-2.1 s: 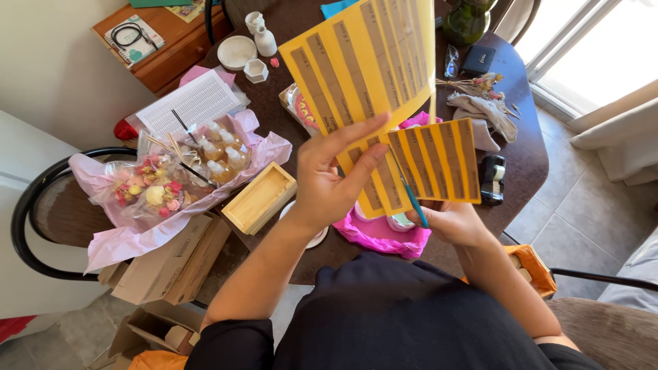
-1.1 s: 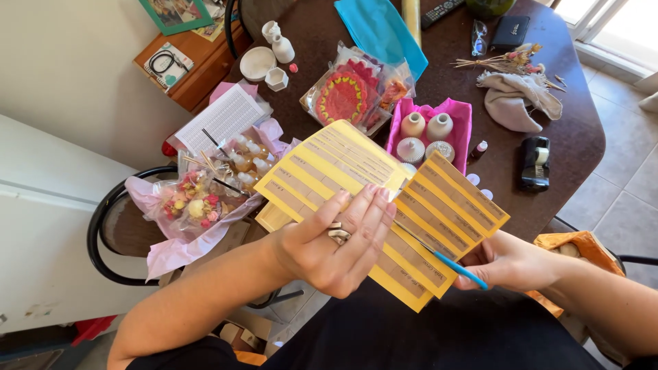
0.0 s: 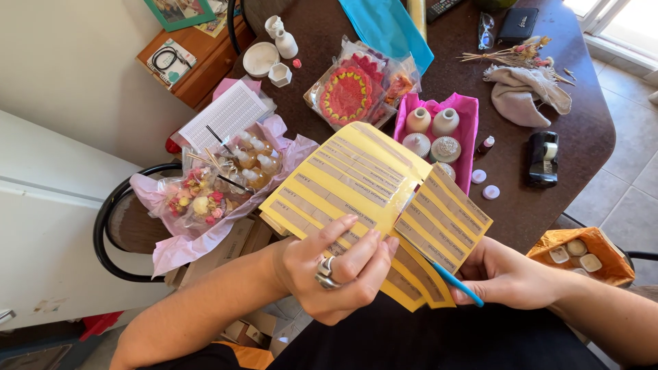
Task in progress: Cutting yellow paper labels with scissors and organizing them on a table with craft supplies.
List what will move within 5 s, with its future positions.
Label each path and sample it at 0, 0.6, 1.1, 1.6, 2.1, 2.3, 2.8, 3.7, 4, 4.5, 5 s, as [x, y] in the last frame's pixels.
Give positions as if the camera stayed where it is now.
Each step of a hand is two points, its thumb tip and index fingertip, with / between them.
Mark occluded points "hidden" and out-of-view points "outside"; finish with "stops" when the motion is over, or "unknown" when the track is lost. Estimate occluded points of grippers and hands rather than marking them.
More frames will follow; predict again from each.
blue-handled scissors: [436, 266] [459, 278] [476, 158] [502, 153] [430, 163] [449, 157] [503, 124] [510, 161] [470, 137] [478, 135] [471, 137]
large yellow label sheet: [360, 190] [358, 187] [393, 169] [311, 77] [331, 117] [324, 130] stops
small yellow striped label piece: [413, 280] [404, 273] [440, 178] [440, 178] [406, 147] [402, 150] [412, 163] [406, 165] [405, 156] [416, 151] [411, 157]
left hand: [398, 245]/[392, 244] [370, 242]/[376, 227] [378, 155]/[388, 156] [290, 101]/[307, 69] [367, 152]/[361, 121] [369, 135]/[384, 137] [392, 169]/[390, 158] [379, 173]/[382, 173] [368, 163]/[379, 162] [353, 160]/[340, 154] [378, 170]/[376, 161]
right hand: [454, 296]/[415, 278] [484, 304]/[459, 298] [465, 172]/[471, 179] [489, 160]/[491, 169] [420, 167]/[416, 165] [441, 176]/[441, 169] [500, 164]/[468, 149] [467, 192]/[477, 162] [442, 155]/[477, 140] [454, 151]/[489, 135] [450, 157]/[484, 141]

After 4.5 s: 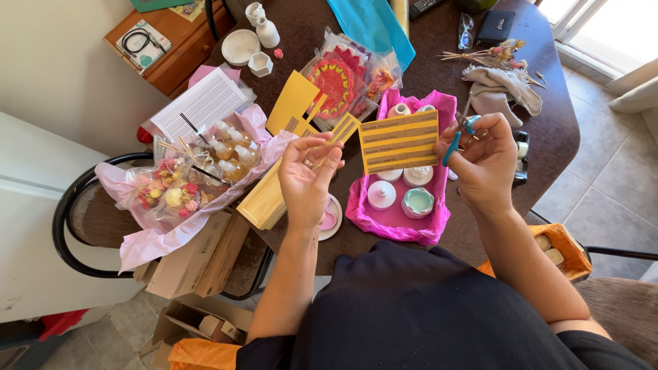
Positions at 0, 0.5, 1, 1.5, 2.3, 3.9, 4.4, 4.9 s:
blue-handled scissors: [461, 127] [454, 130] [499, 123] [532, 210] [477, 214] stops
large yellow label sheet: [304, 116] [304, 116] [304, 116] [304, 116] [304, 116] [411, 80] [390, 108] [319, 106]
small yellow striped label piece: [400, 143] [395, 147] [388, 148] [492, 209] [474, 220] stops
wide brown label on yellow backing: hidden hidden hidden hidden hidden [421, 131] [381, 144] [352, 133]
left hand: [339, 149]/[325, 143] [363, 161]/[360, 152] [357, 161]/[354, 153] [358, 185]/[357, 179] [304, 196]/[307, 196] [362, 167]/[359, 145] [381, 161]/[385, 162] [356, 158]/[365, 151]
right hand: [437, 144]/[471, 129] [432, 150]/[466, 135] [484, 144]/[462, 152] [524, 211]/[521, 217] [483, 197]/[485, 202] unknown

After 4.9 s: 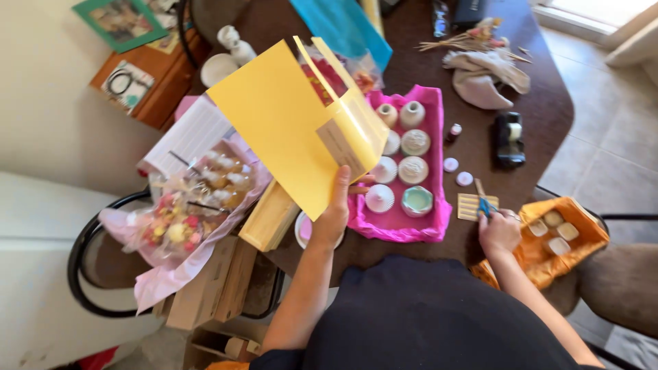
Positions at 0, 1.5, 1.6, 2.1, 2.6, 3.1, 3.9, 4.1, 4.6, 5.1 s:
blue-handled scissors: [482, 202] [381, 193] [381, 193] [381, 194] [380, 190] [378, 190] [384, 183] [382, 184] [382, 184] [386, 193]
large yellow label sheet: [303, 123] [310, 104] [310, 105] [311, 106] [314, 108] [319, 108] [345, 114] [344, 115] [348, 113] [329, 134]
wide brown label on yellow backing: [339, 147] [341, 143] [341, 144] [342, 145] [346, 149] [350, 153] [361, 163] [360, 164] [360, 165] [369, 185]
left hand: [347, 171]/[355, 162] [344, 167]/[363, 186] [344, 166]/[365, 185] [346, 168]/[365, 187] [350, 171]/[366, 194] [351, 174]/[365, 198] [364, 183]/[373, 213] [362, 185]/[373, 215] [361, 185]/[372, 215] [365, 202]/[372, 232]
right hand: [481, 216]/[489, 214] [383, 213]/[379, 213] [383, 213]/[379, 214] [382, 212]/[382, 218] [379, 209]/[385, 218] [377, 206]/[384, 216] [379, 197]/[380, 203] [375, 198]/[380, 208] [381, 198]/[381, 211] [396, 215]/[388, 233]

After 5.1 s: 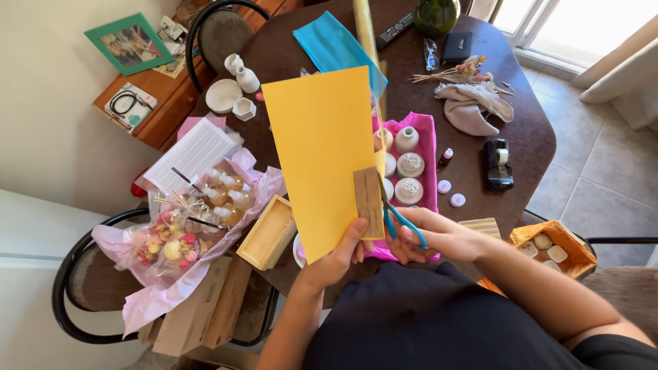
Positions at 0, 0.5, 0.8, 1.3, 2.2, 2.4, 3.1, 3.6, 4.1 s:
blue-handled scissors: [388, 208] [387, 199] [387, 201] [389, 211] [392, 214] [391, 214] [392, 212] [392, 197] [427, 208]
large yellow label sheet: [331, 154] [338, 158] [333, 160] [340, 145] [349, 151] [348, 151] [348, 154] [354, 136] [363, 168]
wide brown label on yellow backing: [369, 202] [373, 205] [372, 205] [340, 206] [339, 216] [338, 216] [341, 217] [328, 191] [326, 219]
left hand: [366, 217]/[372, 248] [374, 219]/[377, 251] [373, 221]/[378, 248] [328, 201]/[315, 176] [323, 202]/[322, 188] [321, 202]/[321, 187] [327, 205]/[325, 184] [323, 193]/[315, 157] [323, 215]/[330, 172]
right hand: [397, 228]/[389, 247] [382, 216]/[377, 227] [379, 215]/[376, 226] [398, 230]/[394, 237] [398, 234]/[399, 239] [395, 236]/[402, 241] [389, 237]/[401, 241] [399, 220]/[406, 236] [437, 228]/[458, 224]

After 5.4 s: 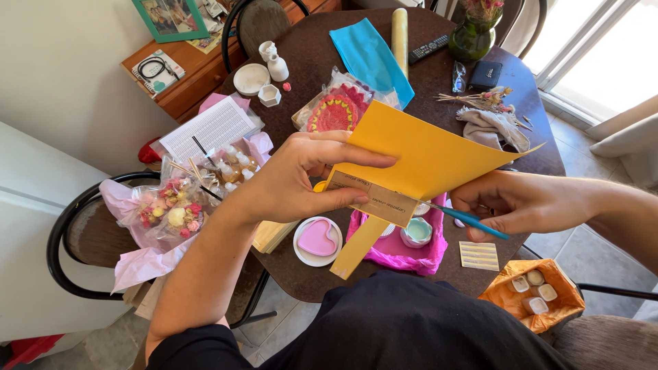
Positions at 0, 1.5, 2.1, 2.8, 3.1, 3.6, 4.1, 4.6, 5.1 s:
blue-handled scissors: [454, 214] [432, 208] [426, 207] [529, 151] [491, 167] [417, 168] [406, 170] [400, 217] [400, 217]
large yellow label sheet: [419, 159] [426, 153] [427, 152] [349, 89] [311, 105] [285, 133] stops
wide brown label on yellow backing: [371, 198] [389, 206] [393, 211] [309, 93] [290, 105] [337, 138] [348, 182] [352, 195] [354, 199]
left hand: [370, 195]/[390, 158] [386, 204]/[409, 166] [393, 211]/[418, 171] [304, 97]/[292, 54] [285, 106]/[269, 96] [344, 140]/[338, 131] [374, 172]/[374, 171] [382, 183]/[383, 178] [383, 187]/[384, 182]
right hand: [465, 236]/[492, 226] [440, 233]/[468, 223] [433, 231]/[460, 231] [518, 174]/[512, 170] [485, 183]/[483, 196] [403, 171]/[408, 170] [384, 184]/[395, 183] [394, 237]/[389, 228] [394, 235]/[390, 230]

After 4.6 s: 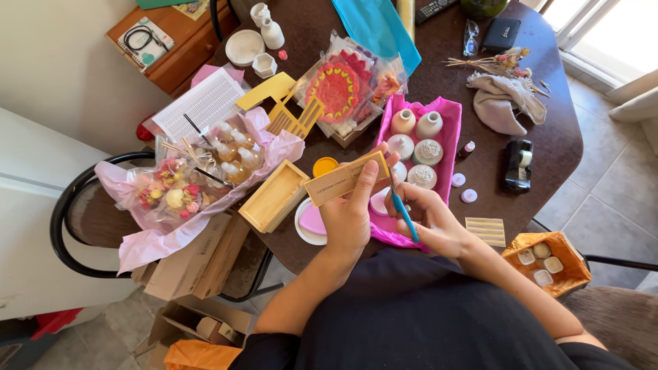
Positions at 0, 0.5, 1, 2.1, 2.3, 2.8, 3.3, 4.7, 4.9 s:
blue-handled scissors: [398, 200] [397, 202] [398, 203] [396, 200] [445, 198] [488, 228] [500, 196] [255, 54] outside
large yellow label sheet: [281, 105] [281, 105] [281, 105] [281, 105] [281, 105] [281, 105] [281, 105] [399, 105] [387, 101]
wide brown label on yellow backing: [347, 179] [348, 182] [349, 183] [296, 152] [304, 144] [450, 219] [483, 224] stops
left hand: [377, 166]/[378, 161] [379, 170]/[380, 165] [380, 168]/[383, 162] [312, 143]/[300, 144] [319, 144]/[303, 145] [449, 229]/[437, 206] [369, 209]/[377, 210] [378, 99]/[374, 101] [373, 118]/[373, 125]
right hand: [391, 222]/[387, 212] [391, 221]/[387, 215] [387, 222]/[392, 224] [401, 202]/[400, 220] [448, 201]/[441, 214] [473, 229]/[484, 226] [489, 203]/[499, 206] [314, 54]/[313, 32] outside

